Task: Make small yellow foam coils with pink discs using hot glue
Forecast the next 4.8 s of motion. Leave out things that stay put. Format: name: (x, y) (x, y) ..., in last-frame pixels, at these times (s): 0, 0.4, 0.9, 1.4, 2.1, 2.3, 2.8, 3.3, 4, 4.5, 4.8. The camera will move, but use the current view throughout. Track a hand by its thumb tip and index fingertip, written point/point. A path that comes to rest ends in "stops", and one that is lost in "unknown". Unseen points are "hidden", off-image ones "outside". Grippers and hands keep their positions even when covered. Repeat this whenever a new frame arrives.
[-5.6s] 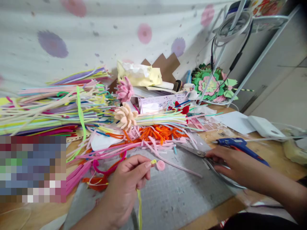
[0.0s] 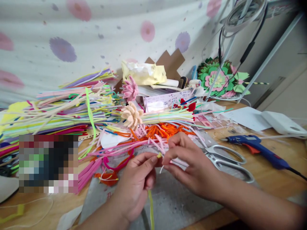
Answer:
yellow strip with white thread: (150, 197) (153, 195) (153, 198) (153, 204) (148, 197) (149, 192) (148, 191) (146, 196) (147, 198) (147, 196) (147, 193)
blue hot glue gun: (252, 144) (252, 144) (252, 144) (252, 144) (252, 144) (259, 141) (284, 130) (212, 162) (211, 162) (210, 163) (240, 138)
left hand: (161, 156)/(159, 159) (162, 157)/(163, 162) (164, 160)/(169, 164) (166, 162)/(169, 176) (159, 159)/(165, 166) (159, 158)/(164, 166) (158, 157)/(162, 164) (152, 157)/(157, 166) (155, 158)/(160, 165) stops
right hand: (167, 160)/(166, 165) (162, 163)/(168, 166) (161, 167)/(167, 166) (164, 161)/(167, 163) (244, 135)/(243, 136) (260, 143)/(260, 147) (251, 143)/(250, 141) (193, 176)/(195, 175) unknown

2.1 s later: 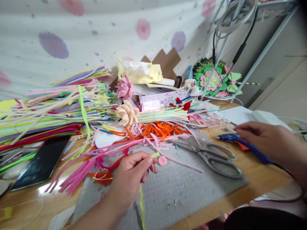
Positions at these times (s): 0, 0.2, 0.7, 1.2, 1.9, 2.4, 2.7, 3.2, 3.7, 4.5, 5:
yellow strip with white thread: (141, 194) (142, 189) (141, 189) (139, 193) (139, 195) (140, 193) (140, 190) (143, 188) (142, 192) (144, 190) (143, 188)
blue hot glue gun: (241, 142) (246, 138) (265, 126) (200, 157) (199, 158) (198, 158) (225, 134) (253, 135) (244, 138) stops
left hand: (153, 156)/(158, 163) (153, 156)/(157, 163) (152, 155)/(156, 162) (146, 155)/(150, 163) (148, 156)/(154, 162) (148, 156)/(153, 161) (149, 154)/(153, 162) (153, 154)/(155, 160) (153, 156)/(157, 163) (152, 154)/(156, 156) (153, 156)/(151, 165)
right hand: (234, 132)/(233, 133) (249, 140)/(248, 144) (240, 140)/(239, 138) (185, 172)/(188, 171) unknown

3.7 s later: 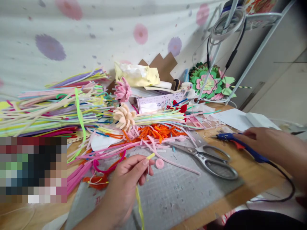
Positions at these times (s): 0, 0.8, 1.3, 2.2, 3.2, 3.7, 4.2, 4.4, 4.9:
yellow strip with white thread: (138, 197) (140, 195) (139, 192) (141, 193) (141, 192) (142, 195) (144, 196) stops
left hand: (150, 159)/(154, 166) (149, 157)/(152, 159) (149, 159)/(147, 168) (149, 160)/(150, 162) (150, 156)/(148, 164) (152, 160)/(150, 168) (153, 168)/(153, 177) (154, 169)/(155, 179) (157, 169)/(156, 177)
right hand: (229, 136)/(240, 143) (144, 164)/(151, 170) (154, 161)/(158, 164) (152, 166)/(157, 167) (151, 168)/(152, 165) (162, 156)/(165, 157) (157, 165)/(159, 169) (159, 159)/(159, 169) (160, 167)/(158, 168)

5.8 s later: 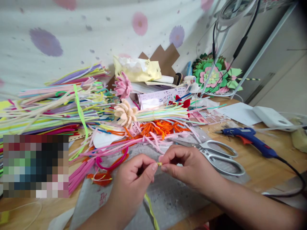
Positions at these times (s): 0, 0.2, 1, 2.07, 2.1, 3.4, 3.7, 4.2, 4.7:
yellow strip with white thread: (146, 197) (146, 196) (147, 202) (148, 197) (149, 197) (154, 198) (154, 198) (157, 197) (151, 197)
left hand: (155, 163)/(155, 175) (154, 162)/(155, 173) (155, 166)/(158, 173) (156, 167)/(157, 173) (156, 167)/(157, 174) (158, 171)/(164, 173) (156, 171)/(160, 175) (157, 172)/(163, 179) (157, 172)/(157, 177)
right hand: (160, 167)/(162, 168) (162, 167)/(160, 168) (159, 169)/(161, 167) (162, 167)/(160, 170) (162, 167)/(160, 169) (165, 168)/(166, 172) (164, 167)/(163, 174) (163, 172)/(168, 173) (160, 181)/(163, 183)

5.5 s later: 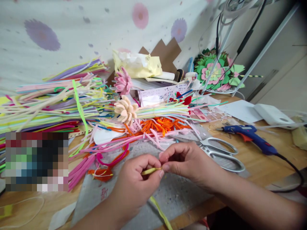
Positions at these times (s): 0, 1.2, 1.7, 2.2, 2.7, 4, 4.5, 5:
yellow strip with white thread: (152, 199) (148, 192) (148, 195) (147, 194) (148, 199) (145, 194) (146, 192) (147, 199)
left hand: (162, 171)/(161, 175) (159, 159)/(162, 169) (160, 164)/(162, 173) (159, 161)/(160, 171) (161, 165)/(162, 174) (157, 159)/(158, 168) (156, 160)/(158, 168) (159, 162)/(160, 173)
right hand: (158, 172)/(161, 164) (162, 159)/(156, 161) (164, 164)/(167, 165) (165, 161)/(161, 164) (160, 169)/(171, 164) (162, 154)/(162, 160) (163, 153)/(163, 160) (161, 162)/(169, 161)

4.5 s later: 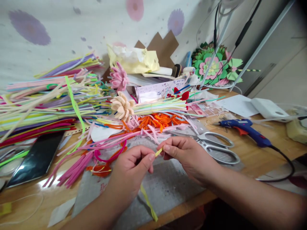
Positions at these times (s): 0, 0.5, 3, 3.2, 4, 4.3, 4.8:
yellow strip with white thread: (142, 188) (143, 195) (143, 180) (140, 177) (136, 171) (137, 172) (138, 174)
blue hot glue gun: (244, 128) (244, 128) (247, 119) (211, 133) (176, 131) (180, 133) (184, 136)
left hand: (152, 157)/(155, 165) (156, 159)/(156, 170) (149, 145)/(144, 154) (146, 143)/(142, 151) (141, 140)/(141, 144) (142, 141)/(143, 143) (144, 143)/(144, 145)
right hand: (159, 150)/(160, 157) (157, 159)/(165, 157) (236, 130)/(241, 134) (202, 150)/(198, 146) (172, 152)/(170, 150) (174, 152)/(176, 153) (177, 155)/(179, 153)

